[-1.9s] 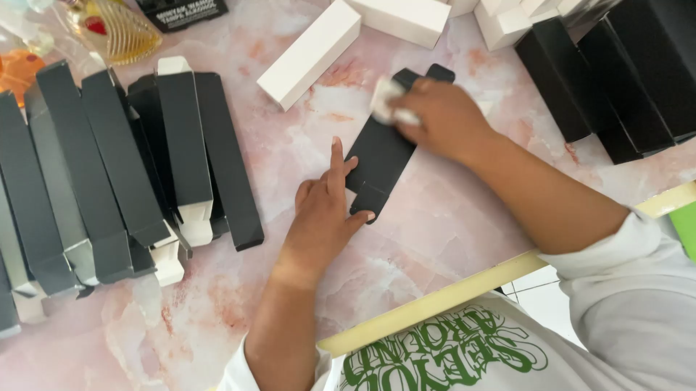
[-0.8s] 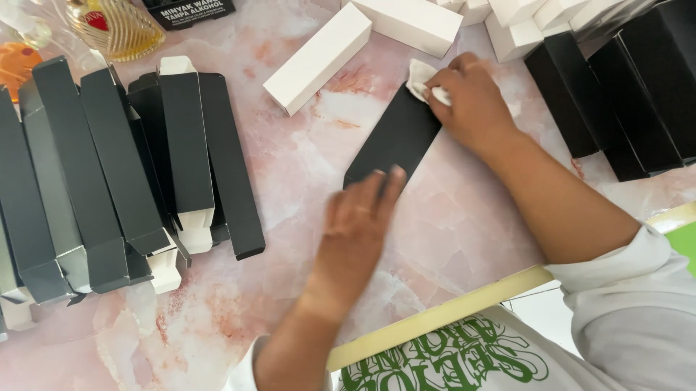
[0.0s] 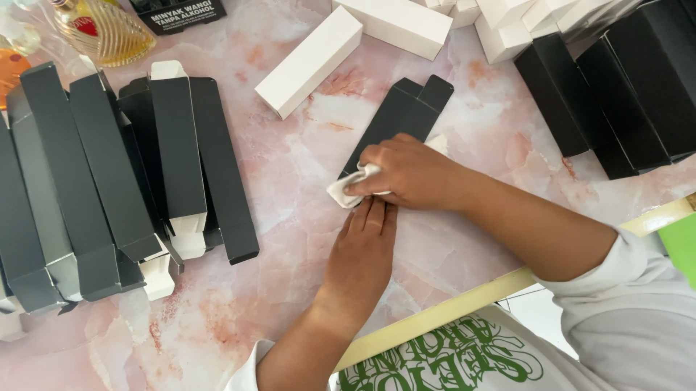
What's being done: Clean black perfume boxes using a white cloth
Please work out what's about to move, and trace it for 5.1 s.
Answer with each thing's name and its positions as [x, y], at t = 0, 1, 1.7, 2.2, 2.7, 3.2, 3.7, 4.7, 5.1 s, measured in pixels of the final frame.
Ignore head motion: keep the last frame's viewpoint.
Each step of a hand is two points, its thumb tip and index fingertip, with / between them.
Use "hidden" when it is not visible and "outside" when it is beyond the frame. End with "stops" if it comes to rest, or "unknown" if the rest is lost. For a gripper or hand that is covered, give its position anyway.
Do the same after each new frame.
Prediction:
flat black perfume box with white inner flaps: [394, 136] [386, 141] [393, 145] [385, 154] [397, 146] [394, 157] [333, 122] [338, 107] [400, 142]
white cloth: [352, 187] [436, 72] [414, 80] [405, 84] [351, 208] [413, 90] [410, 71] [373, 145] [445, 60]
left hand: [382, 231]/[393, 204] [364, 210]/[338, 164] [369, 207]/[348, 162] [366, 224]/[325, 157] [375, 265]/[320, 154] [369, 209]/[337, 162] [324, 172]/[317, 162] [340, 177]/[332, 140] [323, 180]/[387, 175]
right hand: [366, 193]/[353, 194] [441, 91]/[435, 81] [419, 106]/[408, 87] [411, 110]/[402, 89] [358, 227]/[334, 203] [420, 110]/[407, 94] [417, 88]/[409, 64] [365, 150]/[381, 101] [432, 67]/[458, 21]

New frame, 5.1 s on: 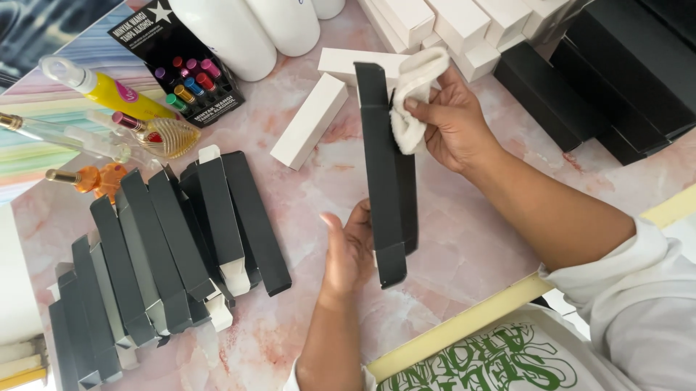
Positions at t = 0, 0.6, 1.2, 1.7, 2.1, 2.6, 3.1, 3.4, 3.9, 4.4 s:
flat black perfume box with white inner flaps: [388, 174] [320, 161] [386, 190] [281, 164] [291, 165] [364, 184] [378, 201] [341, 183] [379, 203] [337, 194]
white cloth: [415, 96] [366, 213] [407, 106] [329, 207] [365, 218] [381, 149] [399, 123] [417, 113] [365, 143] [362, 155]
left hand: [325, 219]/[383, 204] [332, 196]/[329, 197] [382, 212]/[370, 223] [301, 210]/[268, 201] [307, 211]/[292, 204] [363, 210]/[344, 179] [342, 208]/[411, 201] [351, 200]/[348, 191] [370, 218]/[370, 187] [336, 200]/[325, 176]
right hand: [405, 105]/[420, 62] [365, 209]/[358, 182] [413, 101]/[428, 79] [346, 245]/[316, 221] [364, 230]/[348, 215] [373, 165]/[375, 149] [389, 137]/[396, 110] [428, 105]/[430, 84] [371, 170]/[373, 157] [366, 170]/[355, 147]

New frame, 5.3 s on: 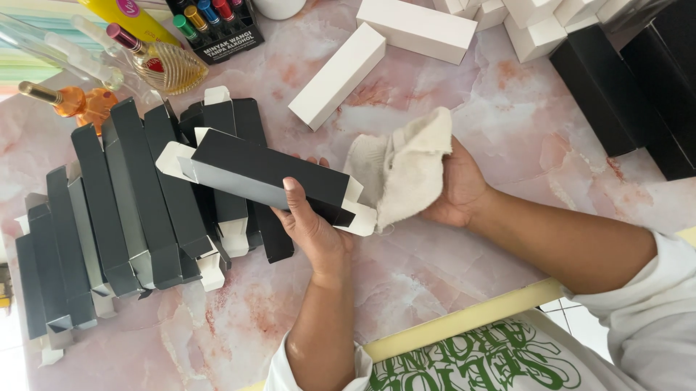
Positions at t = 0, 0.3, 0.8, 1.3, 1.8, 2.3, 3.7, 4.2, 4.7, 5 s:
flat black perfume box with white inner flaps: [270, 176] [278, 176] [310, 163] [266, 187] [316, 183] [289, 177] [346, 136] [397, 149] [400, 150] [404, 155]
white cloth: [402, 168] [381, 195] [404, 192] [401, 171] [410, 185] [391, 189] [422, 103] [445, 90] [462, 72] [458, 74]
left hand: [284, 180]/[280, 174] [298, 184]/[285, 176] [322, 177]/[322, 160] [292, 189]/[276, 180] [386, 189]/[348, 157] [342, 180]/[295, 153] [367, 177]/[354, 148] [379, 185]/[396, 155] [385, 173]/[393, 155] [387, 174]/[396, 154]
right hand: [403, 158]/[375, 150] [384, 204]/[369, 181] [393, 191]/[391, 182] [399, 180]/[387, 164] [394, 165]/[404, 181] [391, 196]/[367, 183] [451, 78]/[433, 62] [410, 99]/[424, 67] [439, 71]/[448, 36] [437, 80]/[452, 47]

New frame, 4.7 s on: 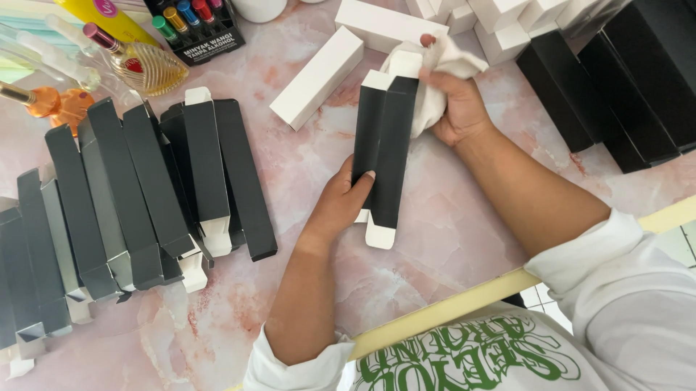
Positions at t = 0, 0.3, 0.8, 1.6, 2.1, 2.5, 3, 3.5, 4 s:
flat black perfume box with white inner flaps: [384, 150] [388, 156] [380, 148] [399, 187] [388, 181] [398, 170] [408, 173] [375, 170] [371, 168]
white cloth: [440, 76] [437, 78] [435, 91] [480, 137] [416, 153] [452, 113] [536, 121] [466, 149] [435, 183]
left hand: [369, 173]/[377, 155] [372, 173]/[380, 155] [372, 173]/[374, 151] [382, 199]/[376, 162] [412, 223]/[386, 190] [411, 212]/[387, 176] [454, 196]/[438, 143] [420, 185]/[439, 163] [411, 181]/[419, 177]
right hand: [419, 74]/[426, 42] [417, 84]/[431, 52] [425, 71]/[433, 61] [472, 150]/[492, 119] [413, 198]/[383, 168] [454, 151]/[427, 123] [541, 116]/[572, 91] [473, 150]/[469, 133] [447, 188]/[445, 182]

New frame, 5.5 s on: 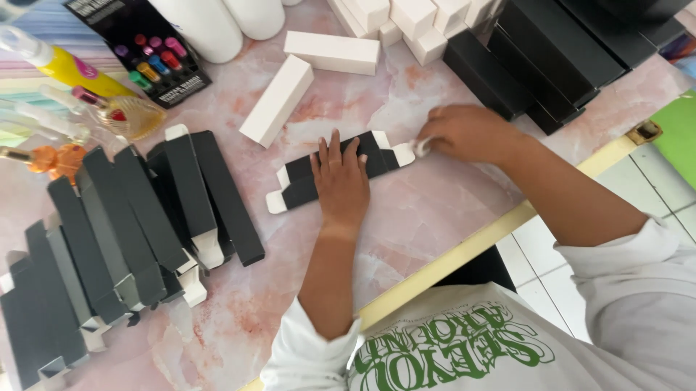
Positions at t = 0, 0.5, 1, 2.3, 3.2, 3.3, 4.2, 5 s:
flat black perfume box with white inner flaps: [338, 169] [352, 140] [357, 154] [355, 151] [274, 123] [299, 131] [287, 116] [243, 145]
white cloth: [422, 148] [405, 144] [364, 107] [355, 90] [322, 67] [317, 83] [316, 126] [281, 160]
left hand: [363, 158]/[354, 140] [324, 179]/[320, 168] [325, 164]/[317, 151] [370, 181]/[323, 154] [303, 153]/[287, 140] [317, 167]/[307, 147] [306, 158]/[308, 151] [276, 165]/[267, 151]
right hand: [430, 145]/[420, 142] [401, 146]/[399, 130] [374, 113]/[375, 104] [369, 98]/[364, 94] [338, 101]/[341, 89] [328, 124]/[327, 112] [336, 155]/[341, 129] [313, 168]/[296, 168]

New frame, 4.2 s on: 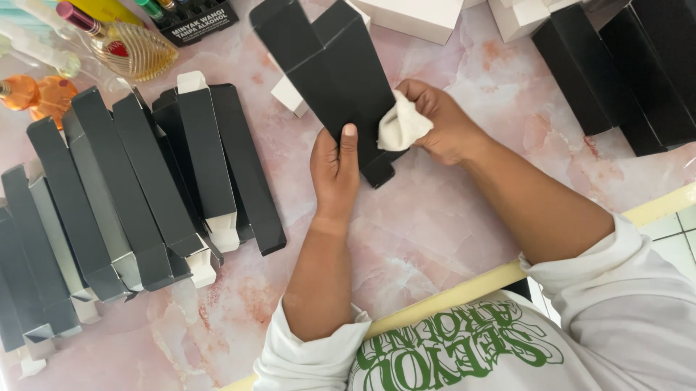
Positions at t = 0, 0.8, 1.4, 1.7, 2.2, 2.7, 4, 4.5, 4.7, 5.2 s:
flat black perfume box with white inner flaps: [337, 87] [287, 124] [316, 126] [292, 110] [397, 120] [197, 156] [122, 181] hidden hidden hidden
white cloth: [401, 124] [357, 171] [398, 90] [387, 168] [426, 236] [426, 236] [523, 109] [534, 119] stops
black perfume box: hidden hidden hidden hidden hidden hidden outside outside outside [576, 55]
left hand: [345, 138]/[348, 129] [315, 146]/[305, 126] [336, 145]/[325, 125] [312, 138]/[288, 116] [376, 143]/[361, 104] [265, 244]/[242, 220] [430, 141]/[413, 91] outside outside [610, 32]/[525, 27]
right hand: [385, 142]/[394, 110] [362, 160]/[343, 157] [406, 91]/[394, 82] [386, 141]/[382, 124] [397, 111]/[401, 58] [200, 123]/[204, 56] [477, 141]/[491, 76] unknown

